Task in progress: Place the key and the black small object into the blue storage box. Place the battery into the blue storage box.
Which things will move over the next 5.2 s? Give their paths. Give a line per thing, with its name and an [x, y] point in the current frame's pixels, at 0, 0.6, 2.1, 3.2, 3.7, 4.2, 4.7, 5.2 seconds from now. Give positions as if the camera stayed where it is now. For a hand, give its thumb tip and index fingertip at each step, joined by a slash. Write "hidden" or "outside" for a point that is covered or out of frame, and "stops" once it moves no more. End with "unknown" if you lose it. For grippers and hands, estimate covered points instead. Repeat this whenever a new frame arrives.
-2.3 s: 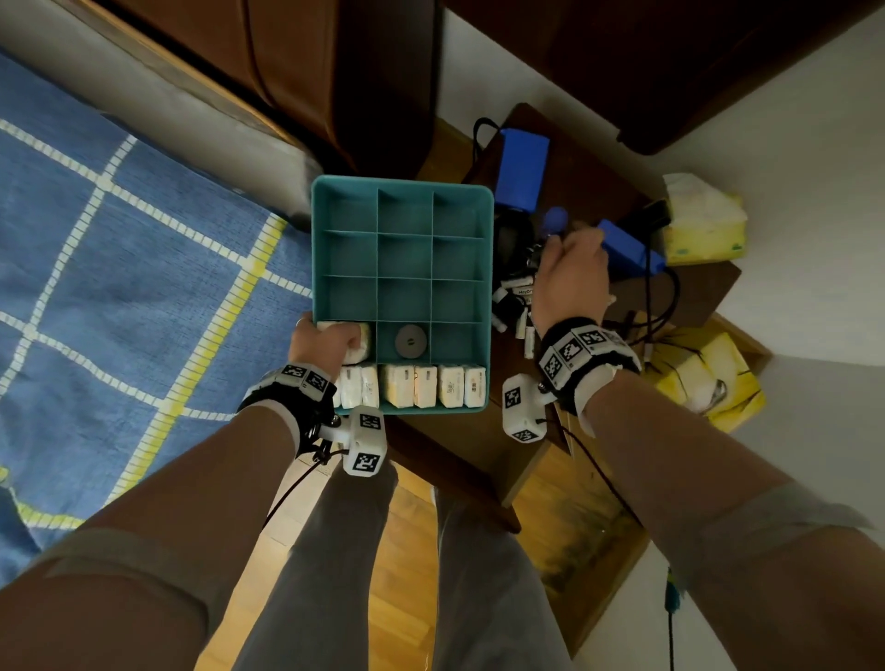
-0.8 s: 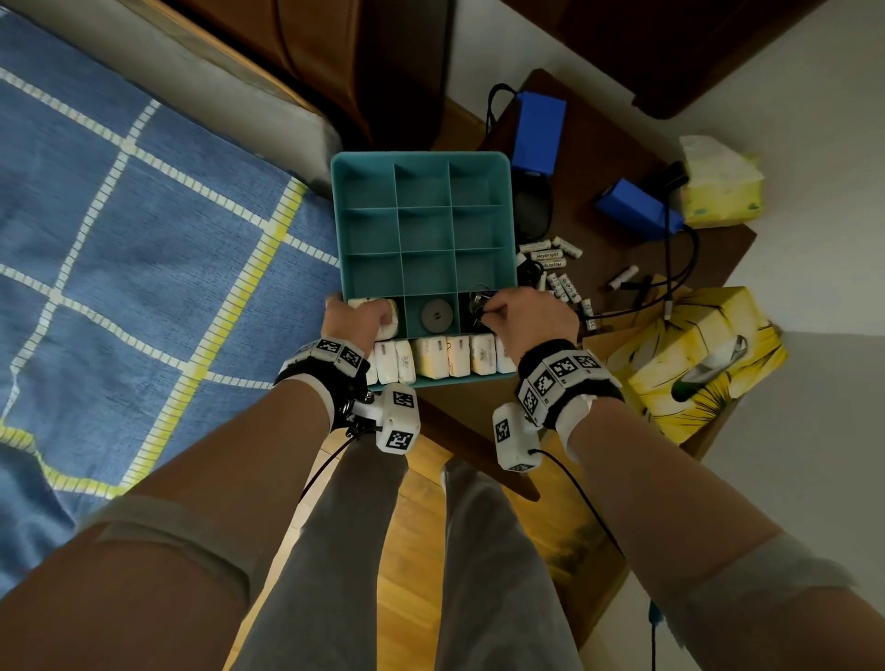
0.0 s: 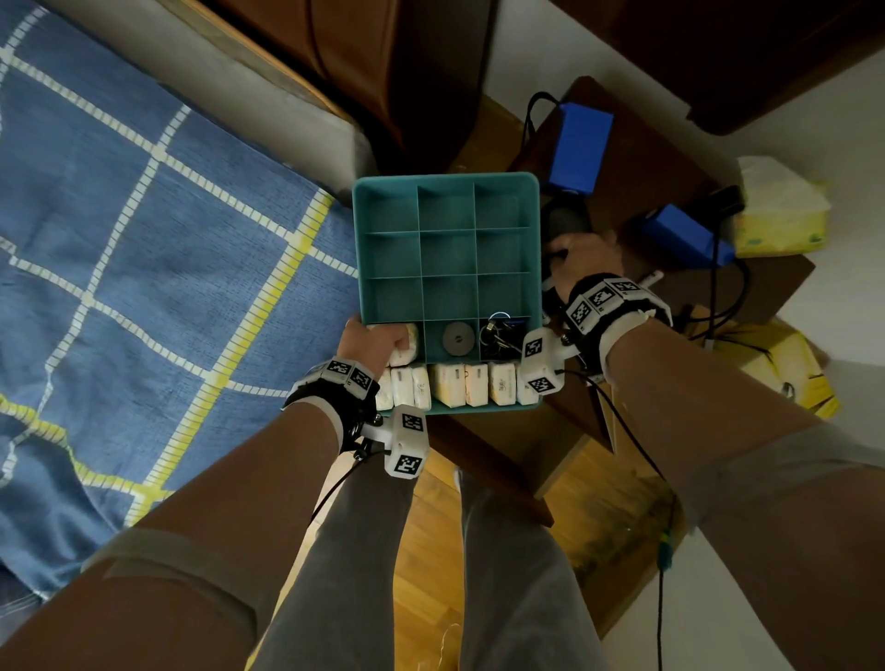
black oval case: [564, 221] [563, 236] [509, 289] stops
small black cylinder with white band: hidden hidden hidden [552, 295] [581, 271] [448, 292] [441, 296] [440, 296]
right hand: [560, 267]/[544, 252] [562, 271]/[591, 235] [586, 246]/[593, 182] [541, 309]/[563, 288] [577, 289]/[601, 278] [523, 280]/[525, 259] [548, 345]/[592, 277] [581, 324]/[581, 294]

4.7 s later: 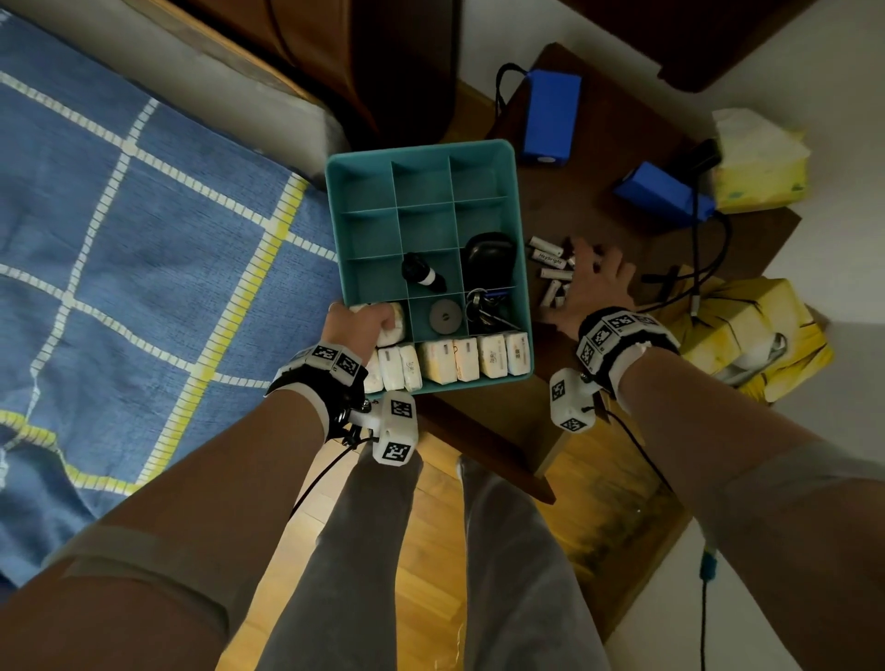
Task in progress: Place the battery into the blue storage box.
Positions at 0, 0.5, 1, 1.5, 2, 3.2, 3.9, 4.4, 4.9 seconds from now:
white AA battery: hidden hidden [573, 257] [567, 244] [474, 218] hidden hidden hidden hidden
handful of white batteries: [552, 263] [552, 263] [552, 263] [552, 263] [552, 263] [528, 257] [571, 260] [455, 232] [479, 211]
right hand: [534, 316]/[573, 244] [566, 292]/[564, 262] [591, 279]/[584, 249] [563, 253]/[575, 225] [559, 248]/[557, 199] [532, 275]/[537, 252] [575, 256]/[557, 247] [461, 232]/[439, 219] [490, 211]/[466, 196]

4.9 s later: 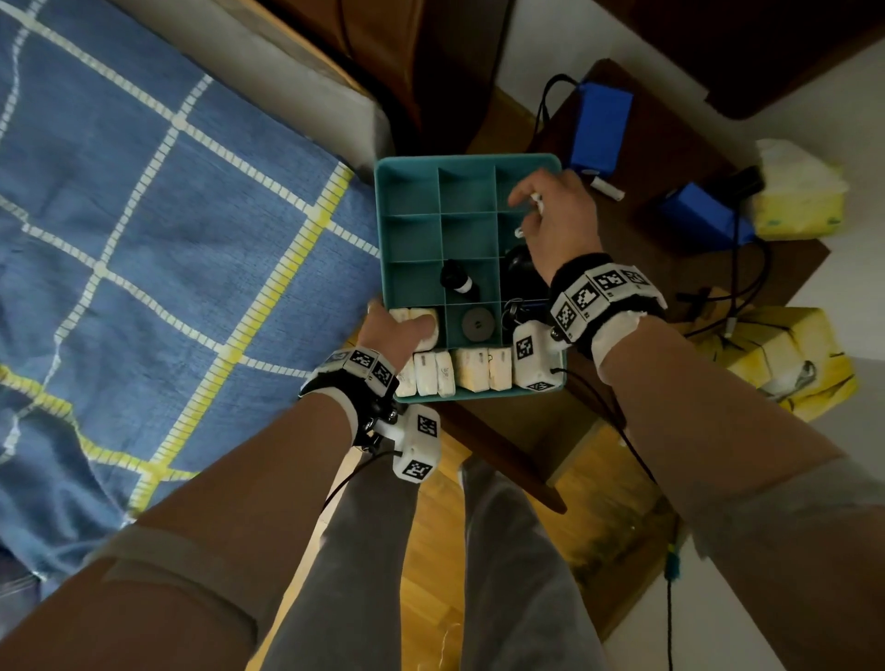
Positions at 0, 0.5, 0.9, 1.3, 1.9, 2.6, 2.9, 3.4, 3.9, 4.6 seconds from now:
teal compartment storage box: [472, 277] [472, 275] [472, 277] [477, 280] [476, 281] [466, 283] [458, 278] stops
bunch of keys with blue fob: [523, 313] [522, 316] [530, 320] [536, 326] [534, 323] [522, 327] [508, 326] stops
black oval case: [520, 273] [527, 269] [534, 271] [538, 277] [537, 276] [525, 279] [517, 279] stops
handful of white batteries: [531, 214] [520, 233] [529, 237] [535, 246] [533, 246] [521, 247] [514, 241] stops
white AA battery: [624, 432] [624, 432] [624, 432] [624, 432] [621, 423] [541, 245] [513, 228] [509, 229] stops
few white batteries: hidden hidden [614, 322] [614, 322] [614, 322] [614, 322] [614, 322] [599, 309] [581, 298] [556, 304]
left hand: [438, 319]/[403, 306] [433, 318]/[403, 305] [440, 325]/[402, 312] [442, 332]/[403, 318] [439, 336]/[402, 322] [426, 327]/[393, 299] [413, 312]/[380, 286] [413, 319]/[383, 296] stops
right hand: [539, 216]/[517, 199] [545, 219]/[530, 199] [605, 359]/[601, 353] [629, 437]/[647, 455] [614, 425]/[647, 444] [555, 254]/[565, 240] [603, 343]/[644, 289] [596, 332]/[614, 288] [589, 309]/[601, 302] [566, 311]/[564, 294]

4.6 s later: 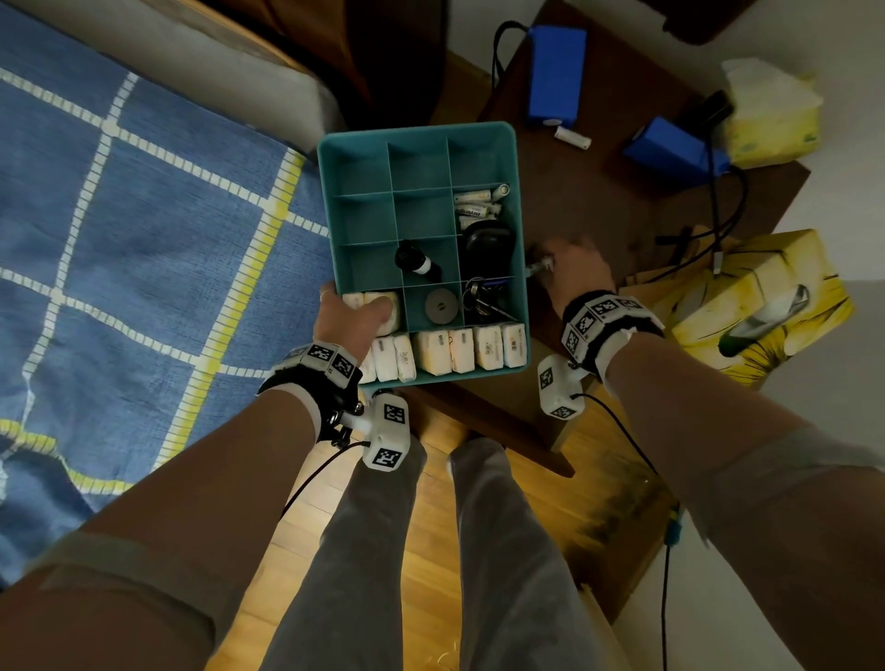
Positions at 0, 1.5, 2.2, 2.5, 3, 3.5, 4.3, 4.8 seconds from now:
teal compartment storage box: [425, 255] [404, 270] [424, 249] [433, 251] [446, 250] [448, 248] [440, 247] [453, 246]
bunch of keys with blue fob: [487, 299] [464, 314] [480, 299] [494, 295] [499, 296] [500, 298] [494, 297] [508, 294]
black oval case: [487, 248] [463, 263] [485, 247] [497, 243] [500, 246] [506, 244] [497, 244] [510, 240]
small black cylinder with white band: [416, 260] [388, 272] [411, 249] [426, 251] [430, 248] [431, 246] [438, 244] [449, 240]
handful of white batteries: [478, 209] [458, 226] [482, 211] [494, 207] [488, 203] [500, 205] [497, 203] [507, 200]
few white batteries: [538, 267] [443, 208] [468, 191] [478, 188] [483, 191] hidden hidden hidden
white AA battery: hidden [508, 159] [549, 215] [514, 155] [487, 184] hidden hidden hidden
white AA battery: [573, 137] [573, 137] [573, 137] [573, 137] [573, 137] [573, 137] [572, 170] [515, 173]
left hand: [386, 303]/[354, 284] [356, 313]/[338, 298] [378, 295]/[366, 275] [398, 300]/[382, 290] [396, 291]/[388, 278] [394, 289]/[387, 278] [405, 286]/[391, 280] [418, 282]/[408, 277]
right hand: [547, 272]/[543, 255] [499, 240]/[497, 168] [560, 227]/[556, 204] [524, 162]/[522, 147] [505, 182]/[491, 150] [524, 157]/[520, 160] [583, 176]/[590, 157] [542, 158]/[533, 132]

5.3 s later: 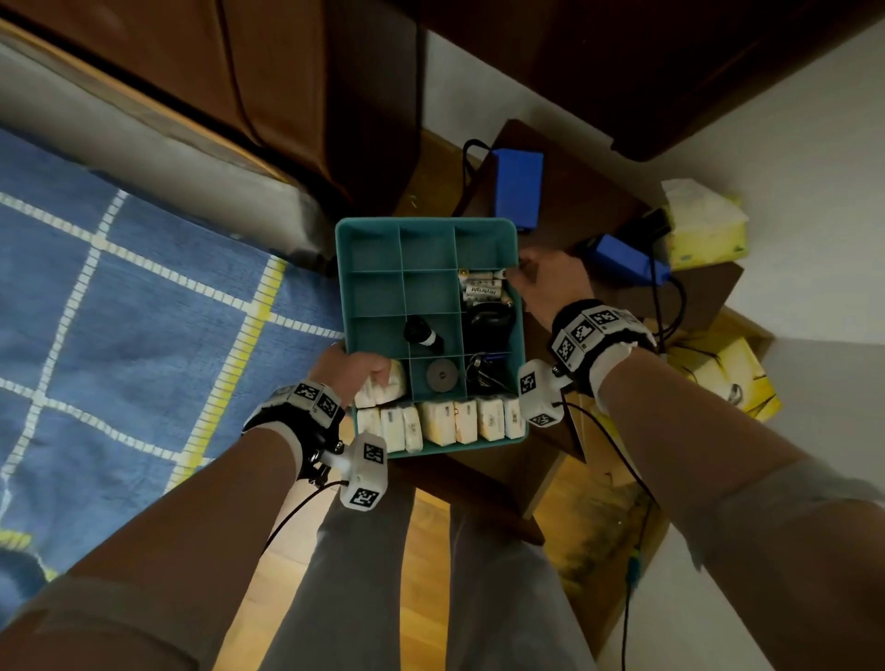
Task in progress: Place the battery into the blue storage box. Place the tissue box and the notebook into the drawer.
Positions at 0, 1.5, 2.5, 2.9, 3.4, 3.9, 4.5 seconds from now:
teal compartment storage box: [433, 336] [480, 319] [479, 311] stops
bunch of keys with blue fob: [487, 372] [519, 350] [535, 342] stops
black oval case: [487, 325] [517, 305] [540, 305] stops
small black cylinder with white band: [423, 333] [473, 327] stops
handful of white batteries: [483, 291] [508, 269] [524, 264] stops
yellow floral tissue box: [722, 374] [722, 374] [722, 420] [723, 426] [712, 418] [713, 392] [639, 281]
short black cable adapter: [647, 228] [647, 228] [647, 228] [647, 228] [647, 228] [647, 228] [622, 328]
left hand: [383, 381]/[378, 375] [446, 344]/[395, 332] [683, 410]/[644, 367] [749, 425]/[657, 385] [703, 436]/[666, 414] [677, 404]/[638, 399] [606, 303]/[577, 315]
right hand: [508, 266]/[507, 262] [664, 263]/[687, 241] [694, 418]/[711, 431] [712, 431]/[710, 433] [699, 423]/[722, 426] [740, 424]/[719, 426] [628, 348]/[639, 361]

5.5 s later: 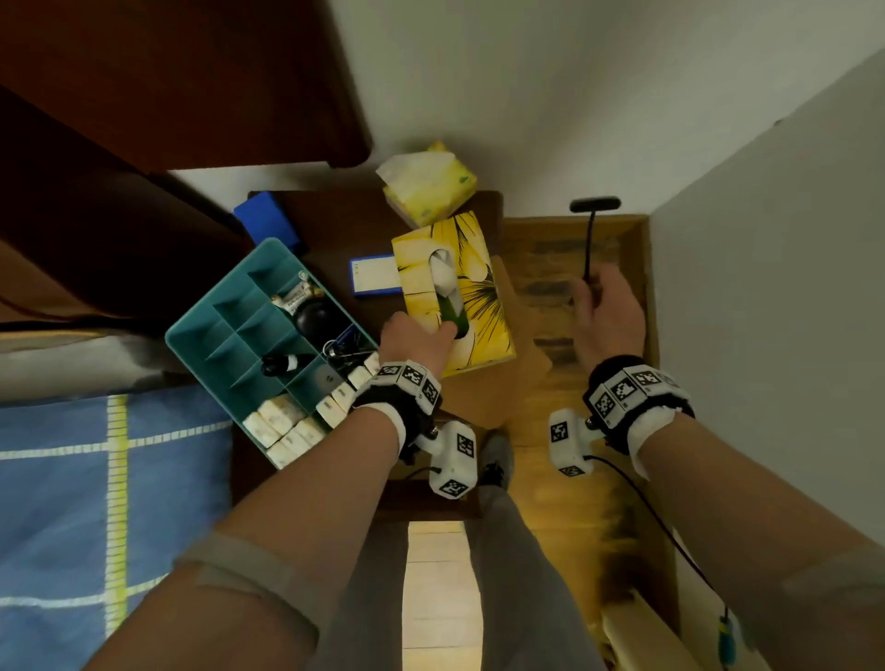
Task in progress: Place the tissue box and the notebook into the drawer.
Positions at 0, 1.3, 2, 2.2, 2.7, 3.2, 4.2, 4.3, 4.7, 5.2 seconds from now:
yellow floral tissue box: [452, 292] [471, 307] [471, 307] [471, 307] [471, 307] [471, 307] [474, 309] [476, 309] [523, 319] [517, 323]
short black cable adapter: [590, 235] [234, 328] [249, 339] [249, 340] [256, 345] [250, 366] [251, 352] stops
left hand: [449, 321]/[416, 330] [199, 362]/[207, 359] [253, 381]/[249, 378] [263, 377]/[245, 377] [262, 379]/[251, 382] [242, 382]/[216, 383] [445, 356]/[455, 357] [438, 371]/[444, 380] [452, 403]/[406, 376] [451, 397]/[428, 384]
right hand: [579, 282]/[580, 285] [260, 324]/[265, 315] [263, 321]/[264, 314] [263, 321]/[263, 312] [248, 328]/[237, 318] [258, 335]/[262, 321] [484, 345]/[526, 310] [495, 338]/[530, 313] [546, 348]/[577, 331] [525, 347]/[551, 326]

